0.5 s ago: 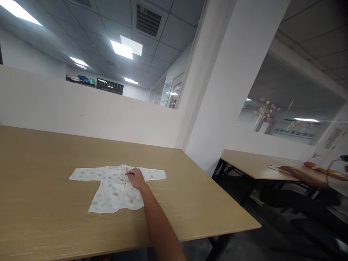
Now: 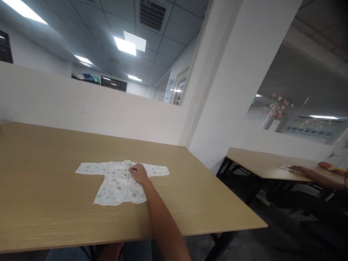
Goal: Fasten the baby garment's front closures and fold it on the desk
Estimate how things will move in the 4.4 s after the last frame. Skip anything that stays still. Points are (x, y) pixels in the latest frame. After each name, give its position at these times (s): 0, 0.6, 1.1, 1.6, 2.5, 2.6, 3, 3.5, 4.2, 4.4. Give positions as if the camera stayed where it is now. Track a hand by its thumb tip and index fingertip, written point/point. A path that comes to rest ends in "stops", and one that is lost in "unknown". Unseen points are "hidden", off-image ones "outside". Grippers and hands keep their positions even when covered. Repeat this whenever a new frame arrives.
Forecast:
left hand: (125, 257)/(128, 250) (128, 155)/(130, 162) (126, 172)/(128, 173) (129, 177)/(130, 177) stops
right hand: (131, 170)/(129, 170) (131, 170)/(130, 171) (135, 172)/(132, 169) (131, 179)/(132, 180) (131, 206)/(138, 203) (131, 200)/(137, 199) (133, 178)/(131, 179) stops

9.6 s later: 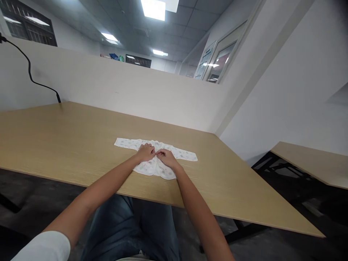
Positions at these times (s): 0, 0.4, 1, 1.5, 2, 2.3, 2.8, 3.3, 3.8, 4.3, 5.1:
left hand: (154, 152)/(152, 154) (153, 152)/(152, 153) (152, 161)/(155, 162) (153, 162)/(155, 162) (154, 163)/(154, 162) stops
right hand: (157, 156)/(156, 155) (159, 156)/(157, 155) (158, 164)/(160, 164) (159, 164)/(158, 164) (160, 164)/(160, 163) (160, 163)/(159, 163) (160, 163)/(159, 164) (162, 161)/(161, 163) (161, 162)/(159, 164) stops

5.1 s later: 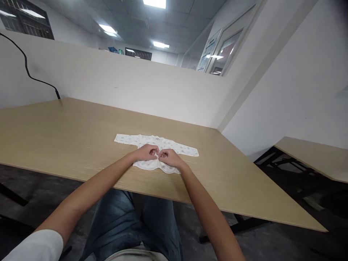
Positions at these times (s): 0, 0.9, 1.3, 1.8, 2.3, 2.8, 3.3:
left hand: (156, 158)/(158, 156) (157, 158)/(158, 158) (157, 158)/(158, 158) (155, 159)/(157, 160) (156, 159)/(156, 160) (156, 159)/(155, 161) (155, 150)/(156, 151)

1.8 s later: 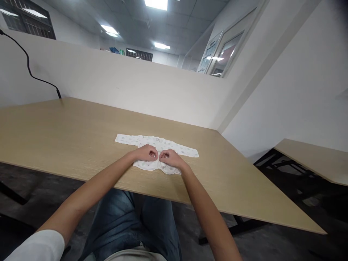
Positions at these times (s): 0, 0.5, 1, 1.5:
left hand: (155, 159)/(157, 160) (156, 159)/(156, 160) (156, 159)/(155, 161) (155, 150)/(156, 151)

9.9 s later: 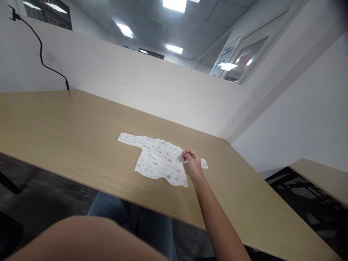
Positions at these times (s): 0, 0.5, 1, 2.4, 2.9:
white patterned baby shirt: (162, 159) (162, 159) (162, 159) (160, 159) (173, 123)

